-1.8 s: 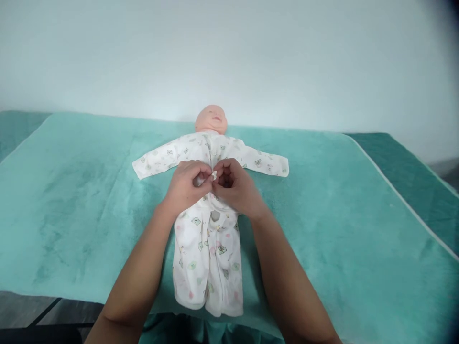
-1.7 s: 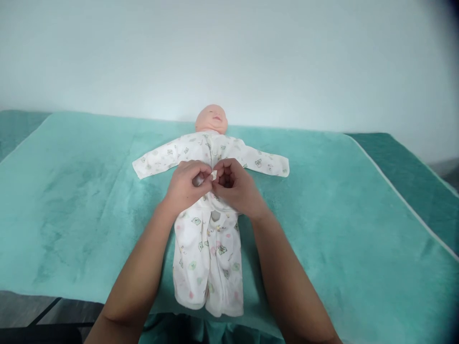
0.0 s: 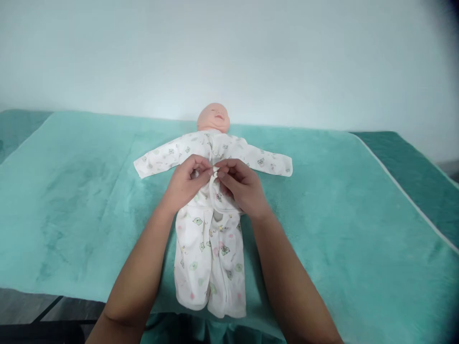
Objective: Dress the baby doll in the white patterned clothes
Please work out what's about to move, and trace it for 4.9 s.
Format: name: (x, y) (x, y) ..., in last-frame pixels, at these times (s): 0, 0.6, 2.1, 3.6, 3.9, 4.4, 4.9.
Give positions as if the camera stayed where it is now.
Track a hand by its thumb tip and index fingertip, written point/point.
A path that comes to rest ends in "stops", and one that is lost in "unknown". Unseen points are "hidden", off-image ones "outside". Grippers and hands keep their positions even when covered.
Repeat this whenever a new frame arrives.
white patterned baby shirt: (214, 155) (209, 169) (202, 182) (206, 184) (206, 182) (210, 172) (209, 172)
left hand: (212, 171)/(210, 171) (187, 175)/(187, 174) (172, 215)/(171, 220) (167, 209)/(169, 212) (167, 211)/(168, 215) (150, 179)/(139, 162) (134, 162)/(137, 149)
right hand: (218, 172)/(216, 167) (218, 185)/(220, 191) (226, 217)/(227, 210) (240, 221)/(243, 221) (236, 226)/(237, 226) (282, 172)/(293, 168) (292, 162)/(294, 161)

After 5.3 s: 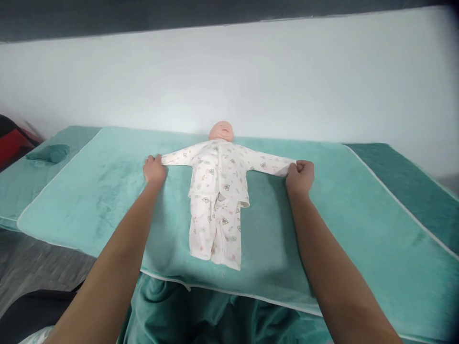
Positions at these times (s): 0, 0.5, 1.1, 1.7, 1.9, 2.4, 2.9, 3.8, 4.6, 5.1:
left hand: (159, 165)/(162, 157) (172, 162)/(173, 155) (168, 191)/(167, 182) (196, 250)/(192, 248) (199, 250)/(194, 249) (191, 255)/(190, 256) (185, 257)/(184, 260) (178, 240)/(178, 233) (204, 176)/(204, 166) (197, 178)/(198, 173)
right hand: (293, 166)/(295, 164) (290, 170)/(292, 163) (262, 186)/(264, 175) (210, 257)/(211, 249) (210, 254)/(210, 253) (211, 262)/(210, 264) (215, 265)/(215, 254) (255, 240)/(254, 236) (237, 181)/(237, 170) (240, 180)/(234, 176)

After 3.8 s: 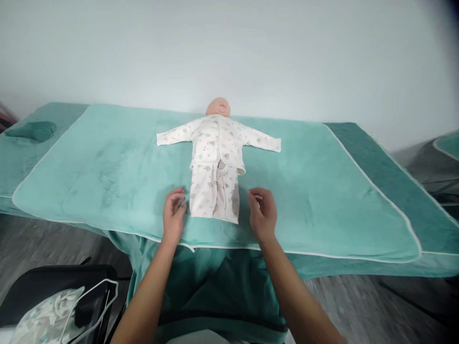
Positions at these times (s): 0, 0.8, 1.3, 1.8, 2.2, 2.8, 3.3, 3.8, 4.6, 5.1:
left hand: (184, 204)/(184, 197) (206, 146)/(204, 139) (198, 150)/(198, 147) (189, 159)/(187, 156) (190, 163)/(195, 162) (191, 182)/(196, 178) (191, 212)/(196, 199) (190, 227)/(196, 213) (182, 255)/(189, 245) (194, 248)/(194, 245)
right hand: (251, 196)/(250, 194) (235, 151)/(234, 143) (238, 150)/(231, 149) (238, 164)/(232, 163) (237, 174)/(236, 164) (269, 181)/(270, 172) (270, 182)/(271, 174) (271, 182)/(271, 175) (259, 248)/(255, 235) (231, 251)/(227, 247)

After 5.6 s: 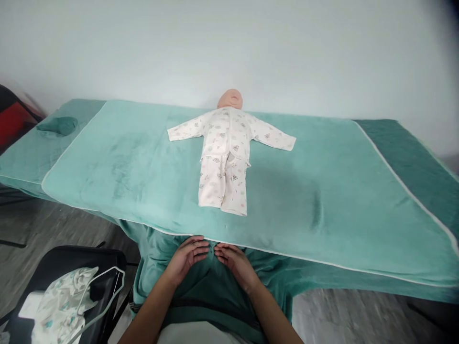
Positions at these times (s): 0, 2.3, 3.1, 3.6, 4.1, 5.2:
white garment with teal prints: (65, 305) (169, 239) (324, 162) (307, 172) stops
left hand: (199, 244)/(203, 239) (169, 251)/(164, 232) (195, 205)/(195, 204) (215, 116)/(220, 115) (225, 113)/(234, 107) (234, 119)/(235, 118)

